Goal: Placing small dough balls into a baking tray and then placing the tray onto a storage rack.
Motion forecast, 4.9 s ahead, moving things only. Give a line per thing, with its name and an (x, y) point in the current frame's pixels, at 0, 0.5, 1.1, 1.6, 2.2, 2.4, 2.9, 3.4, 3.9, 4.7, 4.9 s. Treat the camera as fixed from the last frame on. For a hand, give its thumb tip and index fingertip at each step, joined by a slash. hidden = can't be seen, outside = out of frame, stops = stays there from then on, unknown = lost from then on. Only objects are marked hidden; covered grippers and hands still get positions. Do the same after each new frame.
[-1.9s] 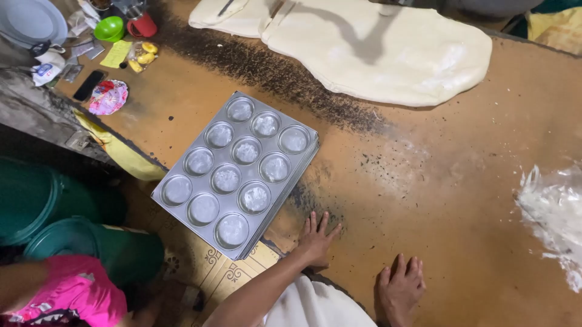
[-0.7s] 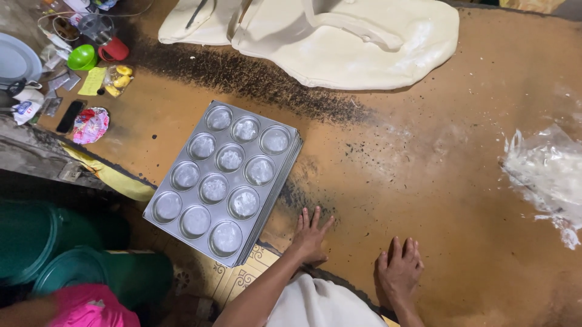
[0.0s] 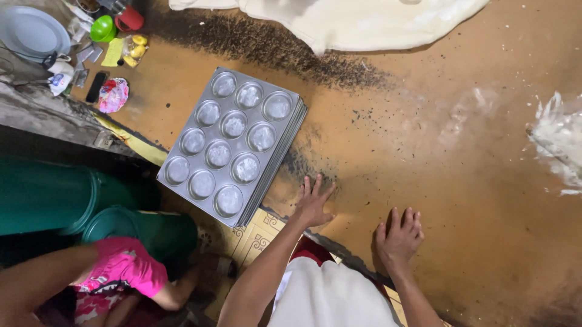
small dough ball: hidden hidden (321, 51) (318, 124) (315, 207) hidden hidden hidden hidden hidden hidden
left hand: (335, 216)/(334, 184) (289, 187)/(287, 153) (275, 159)/(280, 140) (337, 57)/(345, 47) (321, 213)/(325, 193) (302, 199)/(301, 189) (312, 201)/(318, 184) (317, 182)/(320, 179) (335, 174)/(331, 163) (332, 180)/(332, 168) (329, 181)/(326, 173)
right hand: (382, 224)/(395, 209) (377, 219)/(389, 206) (389, 186)/(404, 176) (393, 177)/(406, 169) (371, 210)/(372, 209) (383, 257)/(389, 255) (378, 219)/(377, 229) (387, 211)/(392, 206) (389, 195)/(395, 191) (385, 188)/(386, 193) (386, 188)/(386, 189)

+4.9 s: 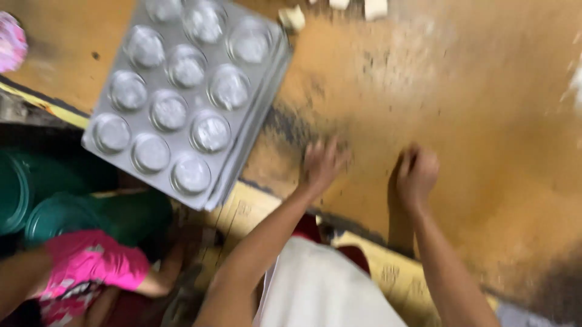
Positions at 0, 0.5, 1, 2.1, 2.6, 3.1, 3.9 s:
left hand: (341, 151)/(336, 141) (348, 157)/(343, 143) (342, 154)/(343, 139) (223, 79)/(198, 53) (324, 30)/(322, 34) outside (300, 172)/(311, 151)
right hand: (410, 155)/(410, 156) (404, 162)/(405, 163) (403, 157)/(403, 151) (225, 41)/(223, 26) (381, 113)/(387, 98) (379, 116)/(391, 103) (392, 210)/(398, 203)

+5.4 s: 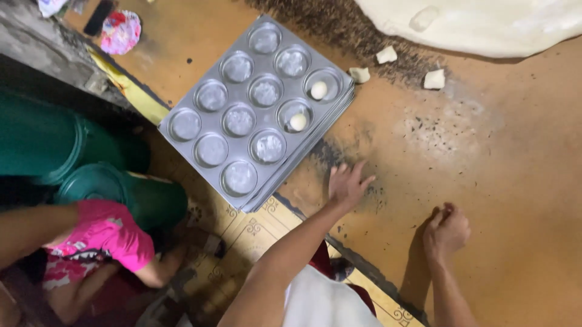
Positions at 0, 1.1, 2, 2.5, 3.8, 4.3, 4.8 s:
small dough ball: hidden hidden (323, 105) (287, 65) stops
small dough ball: (360, 74) (360, 74) (360, 74) (360, 74) (400, 93) (326, 221) hidden
small dough ball: (387, 55) (387, 55) (387, 55) (387, 55) (407, 83) hidden hidden
left hand: (373, 177)/(365, 161) (367, 170)/(368, 159) (265, 85)/(250, 67) (318, 48)/(324, 35) (411, 90)/(406, 74) (334, 224)/(339, 204) (340, 217)/(345, 203)
right hand: (442, 212)/(446, 208) (445, 206)/(446, 203) (314, 95)/(316, 79) (353, 78)/(359, 64) (420, 219)/(433, 206) (417, 266)/(419, 263) (410, 257)/(414, 247)

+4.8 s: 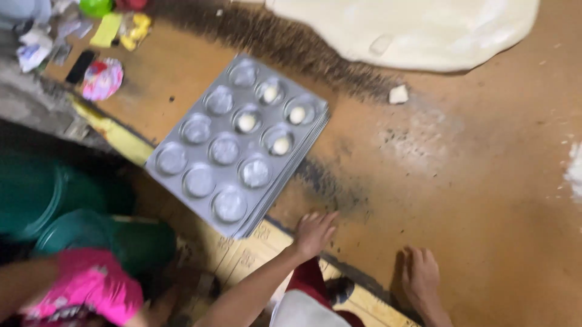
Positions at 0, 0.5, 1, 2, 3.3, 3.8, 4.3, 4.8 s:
small dough ball: hidden hidden hidden hidden (255, 81) (242, 81) stops
small dough ball: (398, 94) (398, 94) (398, 94) (398, 94) (398, 94) (398, 94) (395, 140) (392, 201)
small dough ball: hidden hidden hidden hidden hidden (391, 5) (407, 76) (427, 168)
left hand: (334, 227)/(337, 214) (342, 210)/(347, 200) (360, 192)/(359, 182) (376, 176)/(369, 166) (206, 96)/(188, 88) (329, 124)/(333, 114) (397, 60)/(394, 65) (402, 197)/(408, 199)
right hand: (404, 258)/(406, 249) (431, 246)/(424, 249) (443, 218)/(440, 220) (436, 187)/(437, 188) (234, 75)/(235, 69) (357, 133)/(363, 120) (421, 190)/(434, 183) (423, 197)/(428, 203)

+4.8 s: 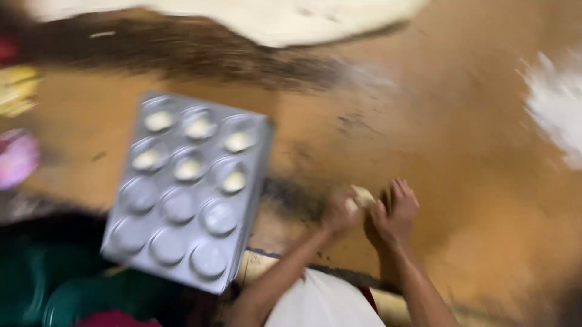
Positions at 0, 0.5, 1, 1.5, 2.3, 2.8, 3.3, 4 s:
small dough ball: (351, 205) hidden hidden hidden hidden hidden hidden (195, 269)
left hand: (358, 203)/(364, 204) (318, 231)/(316, 207) (324, 214)/(316, 198) (327, 209)/(318, 193) (329, 196)/(322, 181) (335, 192)/(326, 180) (329, 207)/(329, 198) (188, 256)/(165, 248)
right hand: (375, 204)/(382, 207) (398, 255)/(405, 248) (390, 216)/(394, 209) (395, 210)/(397, 206) (403, 196)/(406, 194) (400, 196)/(400, 194) (386, 197)/(387, 198) (191, 242)/(188, 235)

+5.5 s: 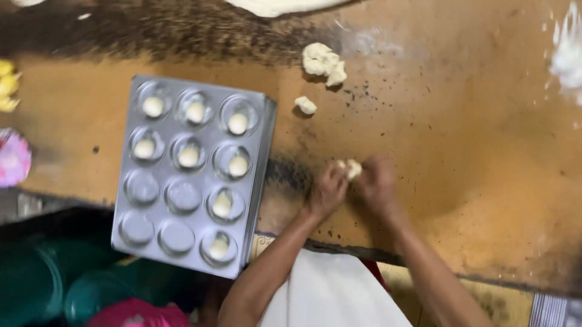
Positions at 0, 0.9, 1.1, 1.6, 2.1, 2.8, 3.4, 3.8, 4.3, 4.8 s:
small dough ball: (339, 167) hidden hidden hidden hidden hidden hidden hidden (164, 248) (120, 261)
small dough ball: (354, 169) hidden hidden hidden hidden hidden hidden hidden (224, 219) (127, 218)
left hand: (344, 175)/(345, 163) (319, 204)/(317, 184) (331, 201)/(325, 187) (327, 210)/(324, 194) (323, 206)/(320, 191) (332, 181)/(324, 167) (330, 176)/(328, 163) (328, 196)/(336, 183) (174, 245)/(159, 240) (190, 212)/(186, 196)
right hand: (373, 162)/(371, 157) (411, 193)/(414, 186) (407, 183)/(415, 180) (412, 193)/(420, 195) (417, 196)/(418, 189) (408, 161)/(411, 159) (424, 158)/(419, 155) (404, 169)/(408, 162) (243, 213)/(233, 198) (239, 188)/(230, 176)

